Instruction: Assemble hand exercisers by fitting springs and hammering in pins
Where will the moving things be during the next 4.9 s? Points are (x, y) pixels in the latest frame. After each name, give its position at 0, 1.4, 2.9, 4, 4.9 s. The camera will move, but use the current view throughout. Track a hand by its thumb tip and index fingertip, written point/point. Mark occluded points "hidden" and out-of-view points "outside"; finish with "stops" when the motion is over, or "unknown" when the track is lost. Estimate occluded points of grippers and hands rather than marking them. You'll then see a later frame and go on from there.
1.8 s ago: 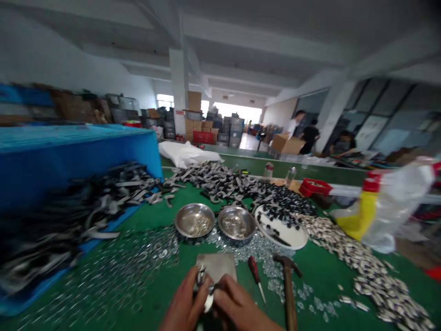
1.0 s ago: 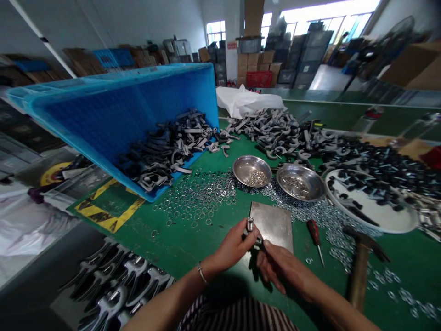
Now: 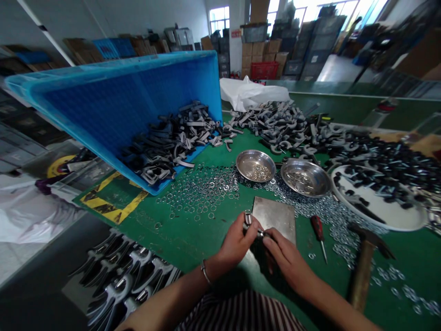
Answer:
grey-black exerciser handle with spring: (256, 232) (253, 226) (267, 235) (267, 218) (267, 218)
wooden-handled claw hammer: (364, 263) (364, 263) (364, 263) (367, 254) (344, 252)
left hand: (256, 221)/(256, 226) (253, 223)/(248, 226) (273, 228)/(273, 231) (298, 188)/(292, 186) (298, 180)/(295, 178)
right hand: (263, 238)/(263, 245) (259, 229)/(255, 252) (282, 233)/(277, 252) (348, 243)/(333, 247) unknown

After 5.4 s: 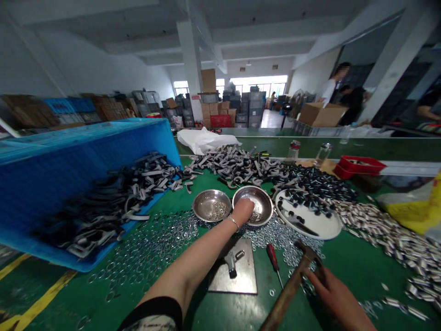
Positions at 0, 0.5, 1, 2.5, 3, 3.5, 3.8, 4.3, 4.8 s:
grey-black exerciser handle with spring: (229, 260) (229, 260) (231, 260) (230, 266) (233, 270) (238, 277) (240, 305) (242, 303) (237, 289)
grey-black hooked exerciser handle: hidden hidden hidden hidden (231, 182) (204, 240) (215, 308) (225, 290) (242, 313)
wooden-handled claw hammer: (298, 276) (310, 282) hidden (274, 261) stops
left hand: (257, 208)/(255, 205) (216, 237)/(220, 237) (231, 247)/(227, 251) (214, 190)/(219, 190) (227, 182)/(233, 182) (211, 223)/(213, 226) (218, 277)/(228, 282) (225, 279)/(231, 278) outside/(242, 296)

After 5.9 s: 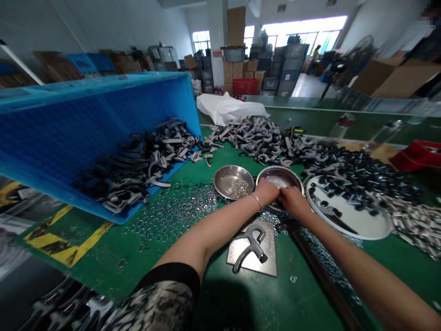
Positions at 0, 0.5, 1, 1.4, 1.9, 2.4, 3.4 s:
grey-black hooked exerciser handle: (245, 234) (245, 235) (249, 233) (255, 232) (256, 240) (258, 248) (257, 256)
wooden-handled claw hammer: (308, 255) (308, 255) (292, 246) (305, 247) (275, 248) (306, 271) (306, 271)
red-handled screwdriver: (320, 233) (320, 233) (320, 233) (320, 233) (320, 233) (321, 232) (268, 227)
left hand: (276, 192)/(274, 195) (248, 219)/(247, 217) (251, 233)/(249, 236) (256, 239)/(254, 240) (252, 253)/(245, 219) (248, 238)/(244, 215) (250, 253)/(245, 236)
right hand: (280, 194)/(279, 196) (269, 230)/(268, 235) (274, 236)/(275, 234) (299, 249)/(301, 250) (273, 251)/(275, 253) (320, 245)/(324, 248) (258, 227)/(262, 231)

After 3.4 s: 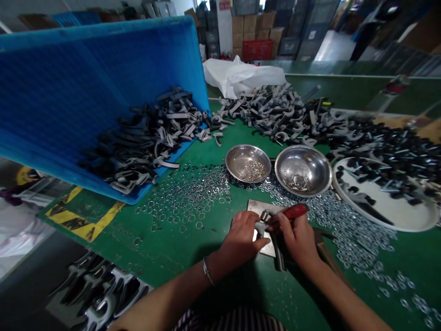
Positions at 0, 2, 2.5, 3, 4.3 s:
grey-black exerciser handle with spring: (260, 229) (258, 236) (258, 236) (258, 242) (258, 241)
red-handled screwdriver: (289, 214) hidden hidden (352, 227) (352, 227)
left hand: (267, 240)/(262, 222) (250, 173)/(251, 173) (248, 170)/(248, 170) (270, 226)/(265, 225) (253, 235)/(267, 223)
right hand: (279, 214)/(282, 218) (285, 186)/(284, 187) (248, 172)/(250, 168) (249, 166)/(252, 166) (269, 227)/(266, 225)

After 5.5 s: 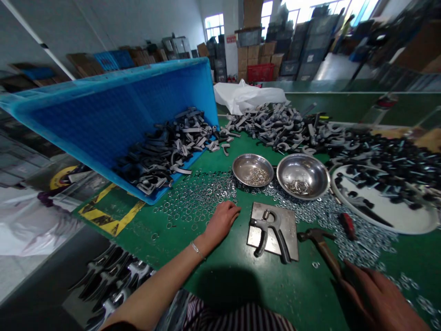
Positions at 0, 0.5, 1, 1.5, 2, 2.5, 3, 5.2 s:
grey-black exerciser handle with spring: (263, 234) (263, 234) (263, 234) (263, 234) (263, 234) (263, 234) (263, 234) (226, 243)
grey-black hooked exerciser handle: (279, 235) (279, 235) (279, 235) (279, 235) (279, 235) (279, 235) (279, 235) (234, 229)
wooden-handled claw hammer: (328, 255) (311, 246) (292, 232) (312, 231) (316, 233) (317, 235) (320, 236) hidden
left hand: (238, 215)/(241, 212) (241, 217)/(240, 216) (284, 310)/(284, 312) (260, 178)/(258, 172) (254, 178)/(255, 179) (271, 194)/(269, 198) (270, 206)/(270, 209) (218, 223)/(215, 222)
right hand: (342, 288)/(342, 270) (332, 275)/(323, 265) (307, 254)/(311, 261) (312, 246)/(307, 250) (310, 245)/(309, 252) (310, 245)/(308, 257) (311, 245)/(310, 257) unknown

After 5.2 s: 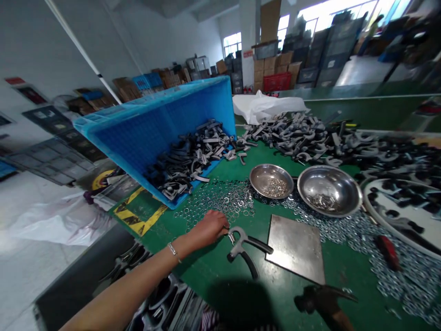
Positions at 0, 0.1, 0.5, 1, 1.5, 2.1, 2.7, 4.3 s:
grey-black exerciser handle with spring: (241, 255) (240, 255) (229, 268) (197, 243) stops
grey-black hooked exerciser handle: (249, 240) (248, 240) (241, 252) (210, 244) stops
wooden-handled claw hammer: hidden hidden (382, 313) outside stops
small steel spring: hidden hidden hidden hidden hidden hidden (419, 270) (298, 262)
left hand: (234, 233)/(230, 231) (232, 235)/(231, 230) (228, 254)/(248, 254) (292, 275)/(303, 279) (345, 288)/(350, 291) (329, 299)/(335, 301) (333, 278)/(323, 270) (298, 265)/(294, 261)

